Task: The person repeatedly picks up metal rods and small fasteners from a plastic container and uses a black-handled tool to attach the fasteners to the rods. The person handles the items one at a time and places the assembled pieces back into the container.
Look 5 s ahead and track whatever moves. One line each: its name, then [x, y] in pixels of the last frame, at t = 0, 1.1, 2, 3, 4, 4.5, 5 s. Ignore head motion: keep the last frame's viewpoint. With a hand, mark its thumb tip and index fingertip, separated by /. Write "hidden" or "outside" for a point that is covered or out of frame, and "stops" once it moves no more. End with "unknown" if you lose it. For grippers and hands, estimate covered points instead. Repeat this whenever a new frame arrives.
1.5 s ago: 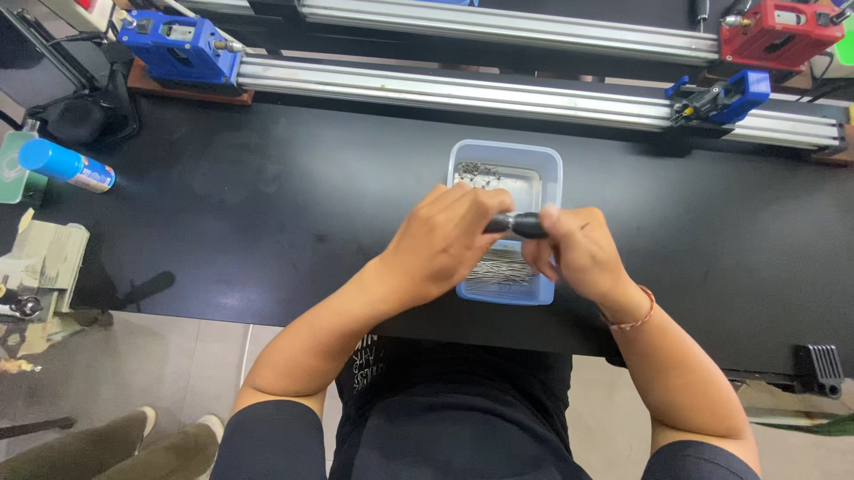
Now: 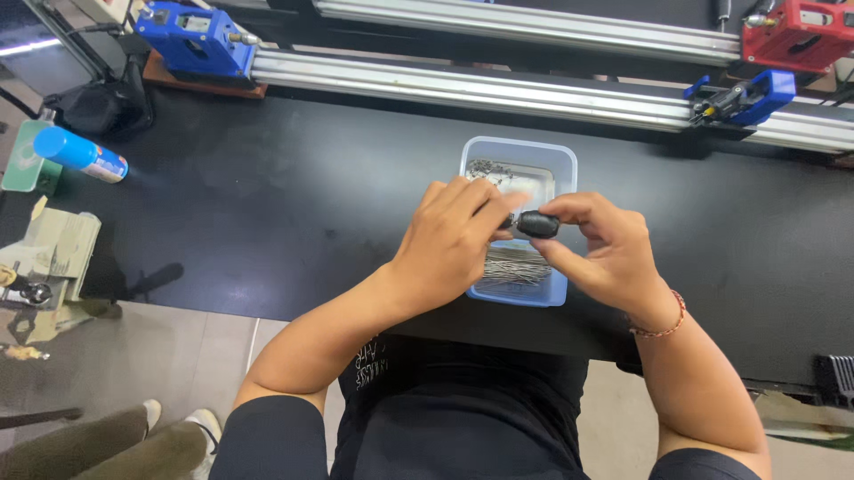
black-handled tool with metal pin: [504, 221] [464, 169] [486, 204] [495, 234] [497, 226] [499, 224] [485, 214]
black oval winding handle with metal socket: [538, 224] hidden hidden [585, 234] [530, 227] [535, 225] [537, 223]
left hand: [507, 224]/[530, 202] [463, 180]/[489, 133] [497, 224]/[517, 176] [509, 254]/[522, 236] [501, 232]/[516, 209] [500, 230]/[518, 205] [505, 220]/[524, 206]
right hand: [537, 240]/[546, 206] [519, 247]/[523, 250] [531, 262]/[535, 267] [543, 224]/[547, 203] [545, 233]/[536, 216] [549, 231]/[527, 236] [570, 197]/[548, 264]

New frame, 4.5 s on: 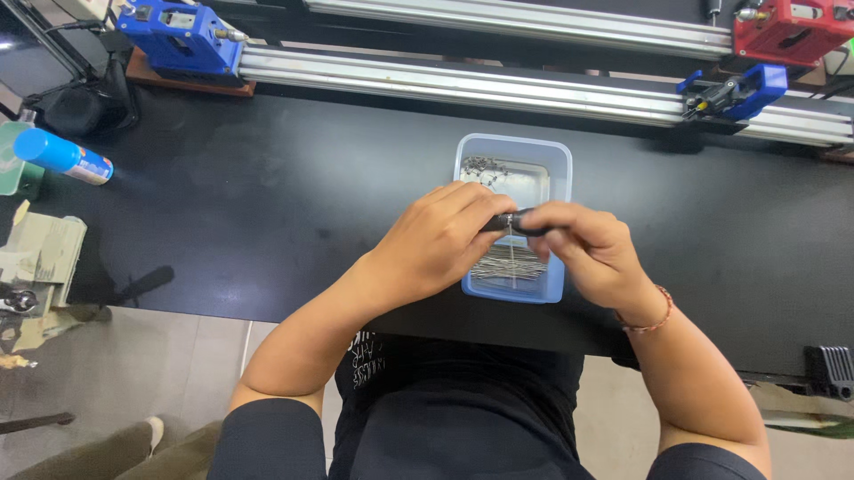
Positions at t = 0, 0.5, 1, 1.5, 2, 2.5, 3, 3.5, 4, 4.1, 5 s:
black-handled tool with metal pin: [495, 223] [481, 213] [484, 214] [482, 214] [488, 217] [488, 224] [489, 223] [482, 213] [476, 203] [475, 231] [487, 231]
black oval winding handle with metal socket: [531, 223] [533, 221] [537, 226] [534, 229] [539, 230] [548, 226] [563, 230] [578, 234] [581, 243] [582, 246] [576, 235]
thin metal rod: [512, 249] [515, 234] [513, 228] [515, 228] [517, 227] [519, 226] [515, 224] hidden hidden hidden hidden
left hand: [497, 228]/[514, 203] [501, 218]/[520, 204] [502, 223]/[527, 205] [502, 225]/[523, 214] [502, 223]/[533, 206] [511, 241]/[522, 157] [508, 245]/[526, 171] [485, 212]/[515, 172] [485, 221]/[501, 172] [491, 243]/[507, 204] [500, 247]/[514, 225]
right hand: [546, 229]/[524, 234] [566, 195]/[544, 262] [557, 195]/[553, 276] [556, 199]/[539, 273] [563, 197]/[553, 272] [536, 241]/[547, 213] [533, 228]/[519, 220] [540, 214]/[541, 195] [528, 255]/[532, 260] [532, 244]/[532, 242] [542, 225]/[539, 202]

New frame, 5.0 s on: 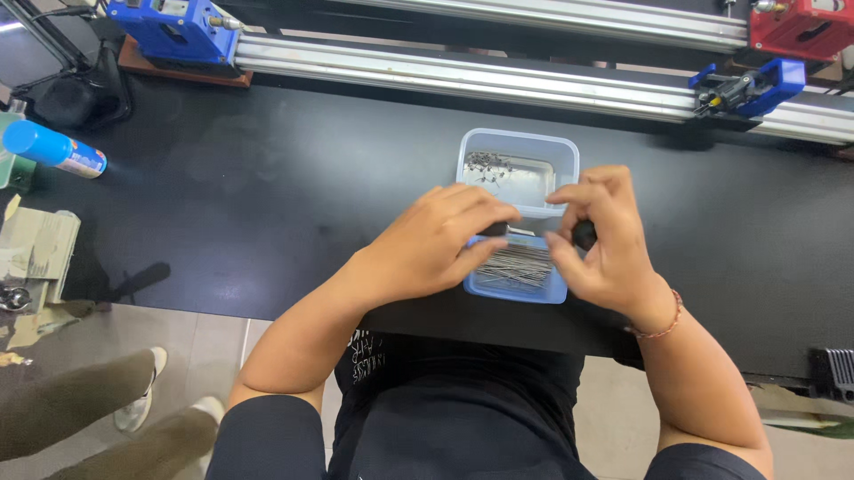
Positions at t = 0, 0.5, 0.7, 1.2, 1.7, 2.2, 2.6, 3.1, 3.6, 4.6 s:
black-handled tool with metal pin: [491, 229] [489, 214] [493, 217] [491, 219] [482, 210] [482, 211] [486, 215] [492, 221] [498, 221] [491, 202]
black oval winding handle with metal socket: [583, 235] [540, 220] [527, 220] [535, 222] [535, 224] [536, 224] [538, 229] [542, 230] [549, 224] hidden
thin metal rod: [518, 231] [508, 214] [507, 219] [519, 227] [514, 236] [510, 227] [515, 238] [520, 230] [524, 222] hidden
left hand: [504, 246]/[519, 223] [490, 221]/[508, 198] [490, 221]/[511, 201] [503, 230]/[516, 202] [505, 225]/[522, 205] [501, 223]/[518, 209] [503, 228]/[532, 208] [505, 227]/[539, 204] [516, 230]/[534, 173] [500, 219]/[518, 172]
right hand: [547, 223]/[545, 200] [553, 225]/[551, 203] [538, 234]/[537, 212] [537, 250]/[525, 204] [543, 241]/[554, 192] [547, 225]/[547, 194] [557, 200]/[545, 277] [564, 196]/[554, 273] [542, 239]/[554, 204] [521, 266]/[525, 272]

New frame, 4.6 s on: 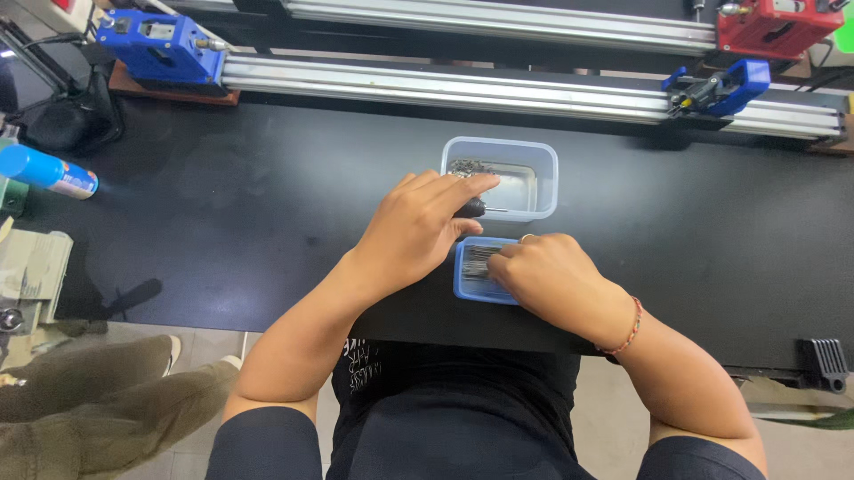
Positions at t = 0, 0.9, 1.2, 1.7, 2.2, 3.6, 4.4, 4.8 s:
black-handled tool with metal pin: [471, 208] [466, 257] [470, 253] [478, 229] [472, 218] [491, 231] [465, 220] [469, 224]
black oval winding handle with metal socket: hidden hidden [560, 250] [565, 236] [526, 217] [529, 233] stops
thin metal rod: hidden [503, 264] [503, 252] [498, 227] [488, 218] [505, 241] stops
left hand: [481, 225]/[495, 179] [486, 264]/[500, 249] [491, 280]/[499, 255] [488, 247]/[501, 226] [475, 223]/[486, 200] [493, 229]/[509, 184] [486, 232]/[504, 214] [490, 234]/[514, 214]
right hand: [506, 271]/[511, 276] [523, 250]/[519, 254] [528, 243]/[511, 252] [536, 230]/[535, 210] [533, 227]/[536, 208] [537, 205]/[534, 273] [520, 252]/[534, 212] [545, 204]/[529, 282]

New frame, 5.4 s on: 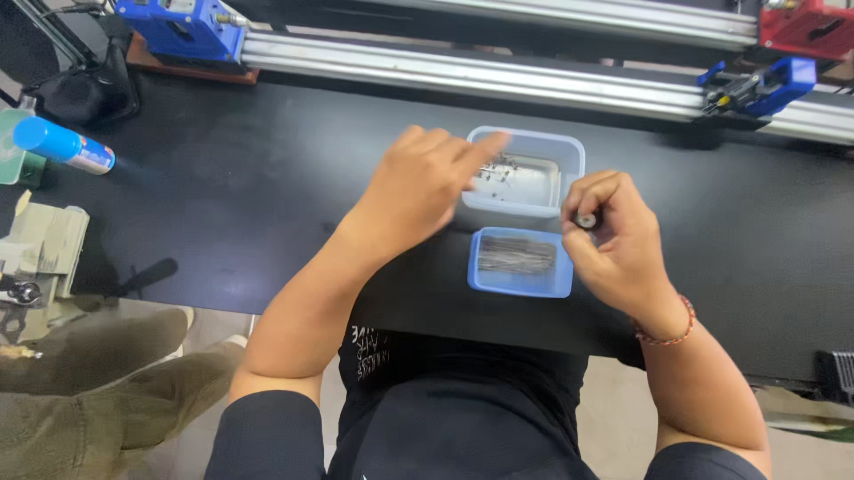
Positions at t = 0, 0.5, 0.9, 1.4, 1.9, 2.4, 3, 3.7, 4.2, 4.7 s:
black-handled tool with metal pin: [488, 203] [486, 191] [491, 262] [500, 244] [501, 217] [504, 222] [490, 213] [507, 225] [507, 226] [488, 217]
black oval winding handle with metal socket: [587, 219] hidden hidden hidden [552, 219] [537, 222] [541, 221] [543, 226] stops
thin metal rod: hidden hidden [524, 272] [529, 240] [517, 218] [516, 224] [522, 242] [519, 225] [519, 225] [517, 235]
left hand: [480, 190]/[518, 138] [493, 208]/[515, 153] [511, 277]/[521, 259] [519, 266]/[534, 246] [504, 222]/[518, 200] [509, 228]/[525, 203] [510, 222]/[528, 204] [511, 228]/[529, 205] [511, 230]/[530, 207] [508, 231]/[530, 215]
right hand: [558, 220]/[580, 216] [534, 253]/[541, 261] [544, 257]/[527, 266] [550, 226]/[534, 232] [562, 224]/[566, 194] [550, 234]/[535, 228] [570, 195]/[544, 253] [541, 243]/[551, 209] [540, 246]/[553, 208] [528, 251]/[544, 213]

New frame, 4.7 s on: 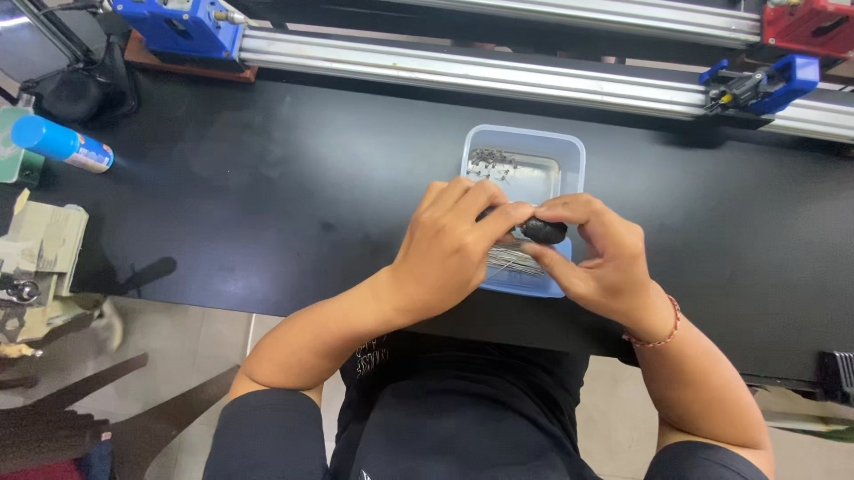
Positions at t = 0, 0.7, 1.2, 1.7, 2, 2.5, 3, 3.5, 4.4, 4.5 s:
black-handled tool with metal pin: [488, 215] [499, 221] [498, 219] [477, 180] [487, 195] [486, 245] [496, 245] [486, 213] [500, 222] [513, 225]
thin metal rod: hidden hidden hidden hidden hidden [522, 251] [525, 248] [505, 213] [519, 224] [523, 226]
left hand: [508, 229]/[531, 213] [519, 245]/[535, 171] [517, 239]/[536, 174] [487, 192]/[498, 143] [503, 213]/[518, 156] [508, 260]/[523, 233] [515, 264]/[529, 244] [491, 224]/[506, 201] [505, 233]/[520, 203] [510, 225]/[535, 196]
right hand: [528, 250]/[545, 211] [550, 231]/[534, 218] [544, 225]/[536, 212] [529, 260]/[531, 269] [536, 260]/[537, 267] [545, 237]/[538, 236] [539, 235]/[530, 245] [549, 240]/[553, 213] [541, 241]/[530, 210] [562, 201]/[538, 267]

